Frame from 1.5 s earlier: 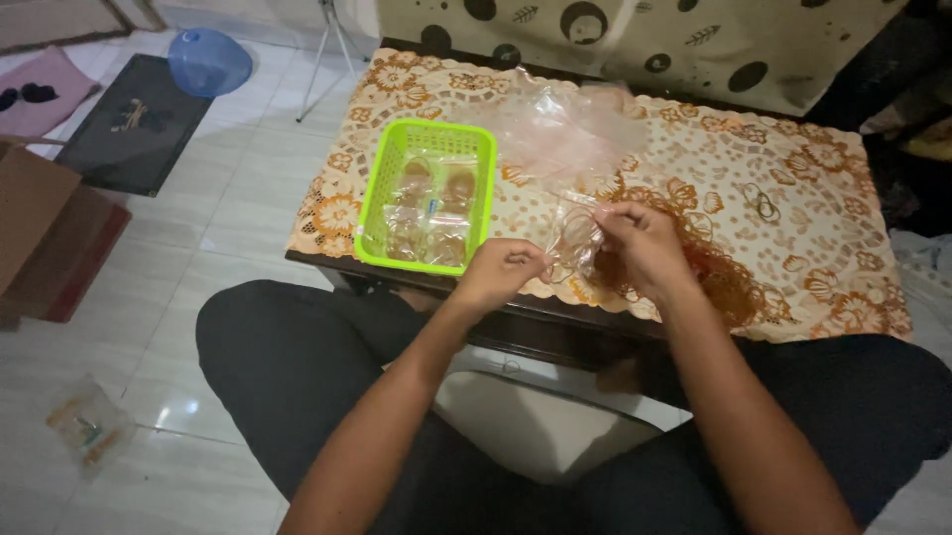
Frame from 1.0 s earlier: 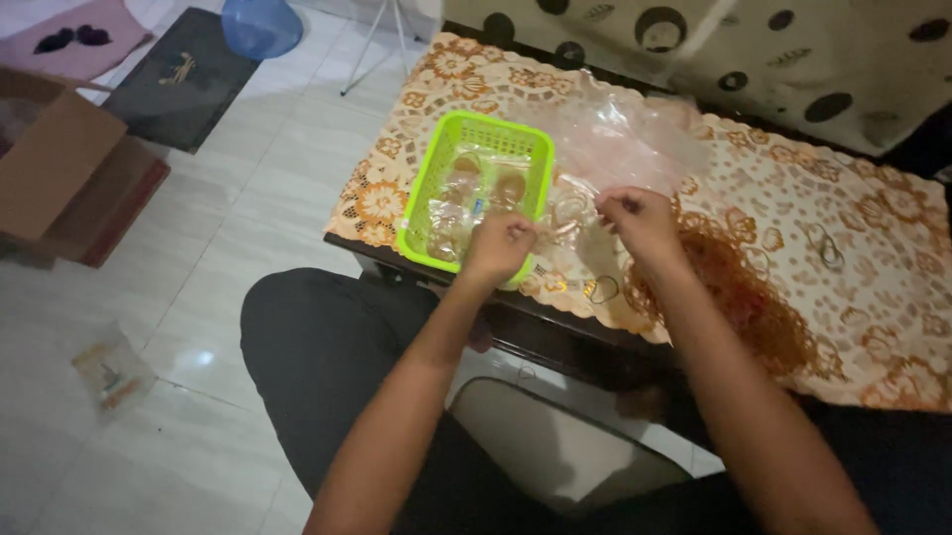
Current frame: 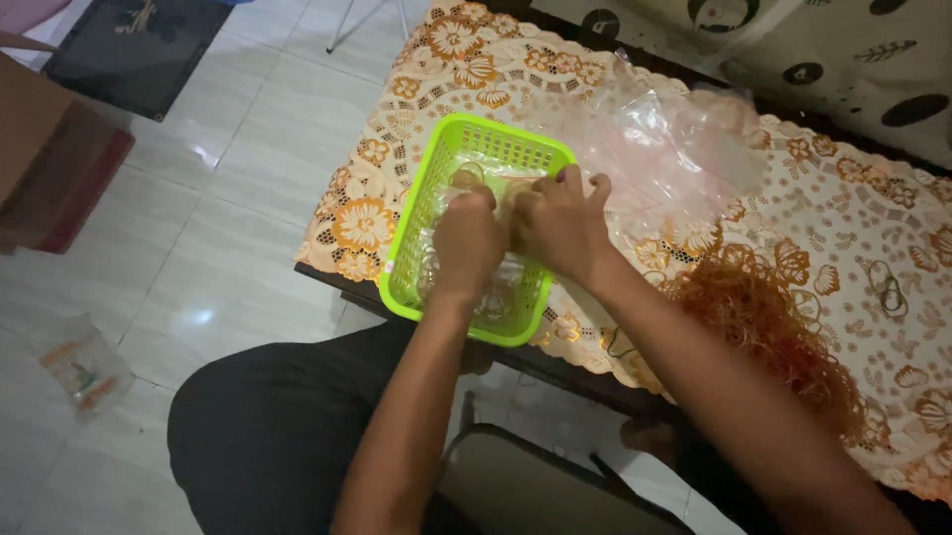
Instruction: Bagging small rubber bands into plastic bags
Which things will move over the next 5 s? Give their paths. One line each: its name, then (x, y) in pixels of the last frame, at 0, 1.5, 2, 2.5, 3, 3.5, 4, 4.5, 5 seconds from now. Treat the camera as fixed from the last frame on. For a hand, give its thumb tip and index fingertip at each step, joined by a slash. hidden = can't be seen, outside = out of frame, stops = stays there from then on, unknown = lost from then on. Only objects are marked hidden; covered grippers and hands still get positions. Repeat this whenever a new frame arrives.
small empty clear zip bag: hidden hidden hidden hidden (679, 199) (701, 215) (795, 284) (815, 370) (820, 385)
left hand: (511, 205)/(494, 214) (543, 217)/(540, 195) (629, 189)/(631, 193) (648, 191)/(648, 190) (666, 182)/(667, 184) (670, 218)/(675, 214) (741, 273)/(742, 258) (788, 389)/(776, 375) (774, 398)/(766, 380)
right hand: (513, 217)/(525, 212) (572, 200)/(581, 179) (656, 212)/(659, 196) (679, 204)/(679, 205) (704, 206)/(702, 204) (740, 209)/(734, 203) (862, 280)/(850, 273) (878, 391)/(858, 381) (868, 404)/(855, 385)

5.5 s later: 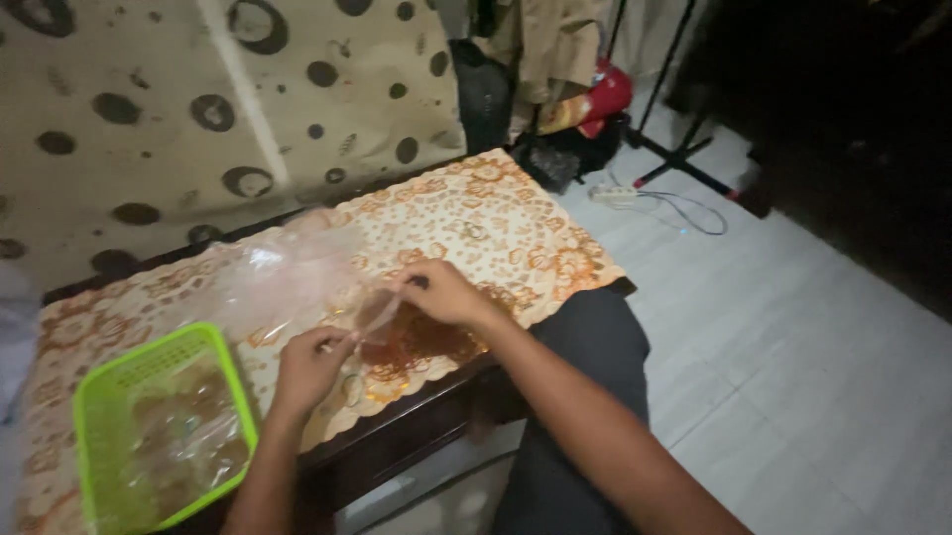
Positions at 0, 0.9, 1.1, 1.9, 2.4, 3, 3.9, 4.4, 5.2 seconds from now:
small empty clear zip bag: (375, 311) (376, 346) (376, 355) (362, 344) (354, 325) (364, 346) (367, 339) (370, 341) (370, 347)
left hand: (359, 335)/(356, 335) (354, 336)/(355, 320) (357, 352)/(360, 342) (364, 340)/(358, 342) (336, 345)/(334, 344) (376, 378)/(365, 319) (373, 351)/(349, 348) (377, 368)/(362, 331) (364, 364)/(359, 377)
right hand: (393, 291)/(388, 286) (389, 331)/(389, 330) (385, 343)/(388, 340) (359, 339)/(356, 343) (371, 341)/(379, 344) (373, 346)/(373, 356) (381, 342)/(374, 342) (381, 341)/(383, 337) (382, 338)/(389, 334)

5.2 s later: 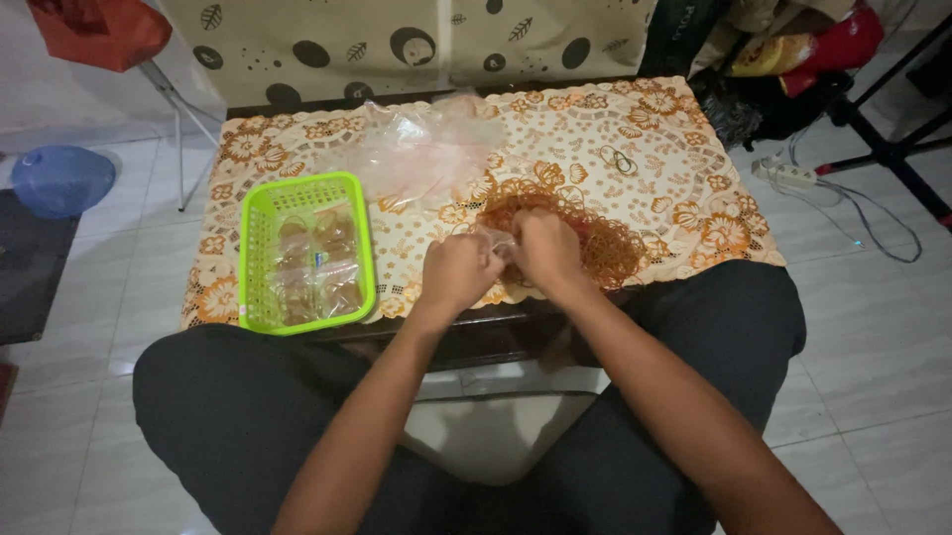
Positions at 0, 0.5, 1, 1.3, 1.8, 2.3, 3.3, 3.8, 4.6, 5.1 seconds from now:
small empty clear zip bag: (498, 245) (501, 243) (502, 218) (498, 217) (498, 222) (502, 247) (480, 251) (426, 249) stops
left hand: (492, 259)/(482, 269) (520, 282)/(500, 216) (479, 251)/(479, 246) (473, 238)/(476, 241) (466, 240)/(469, 246) (514, 281)/(507, 213) (496, 267)/(489, 221) (446, 265)/(425, 225) stops
right hand: (511, 241)/(518, 240) (508, 242)/(511, 236) (527, 223)/(524, 218) (525, 220)/(522, 221) (520, 227)/(519, 223) (510, 245)/(508, 245) (505, 231)/(493, 239) (507, 256)/(505, 253) (512, 257)/(518, 260) (537, 228)/(541, 225)

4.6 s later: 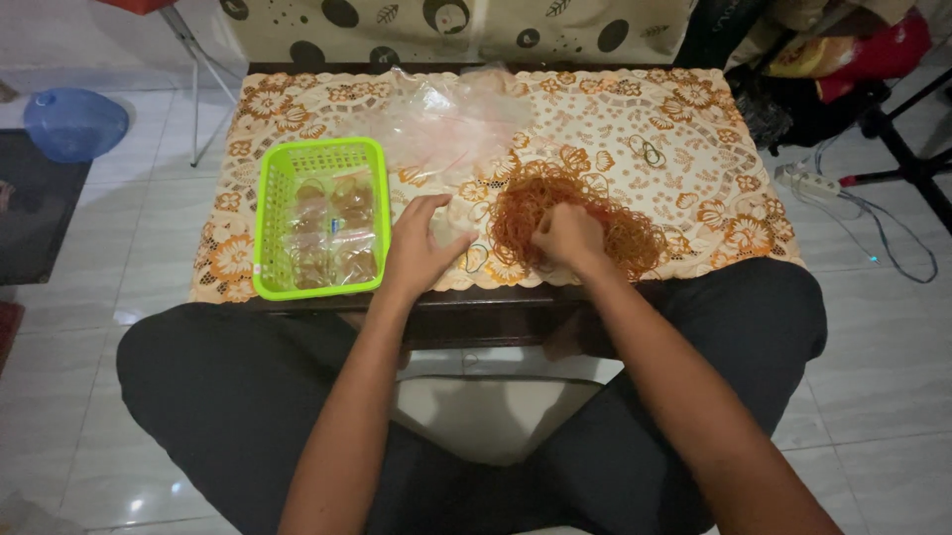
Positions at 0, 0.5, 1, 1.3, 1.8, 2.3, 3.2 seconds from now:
small empty clear zip bag: (451, 223) (455, 227) (459, 227) (458, 224) (459, 224) (464, 222) (489, 229)
pinch of orange rubber bands: hidden hidden hidden hidden hidden (551, 189) (500, 216)
left hand: (470, 240)/(451, 199) (474, 244)/(456, 203) (474, 245)/(457, 203) (472, 245)/(456, 200) (475, 243)/(456, 198) (481, 240)/(459, 200) (511, 245)/(485, 205)
right hand: (533, 240)/(539, 244) (561, 213)/(564, 210) (509, 251)/(502, 237) (508, 246)/(510, 238) (506, 244)/(503, 239) (538, 191)/(535, 189) (511, 207)/(505, 200)

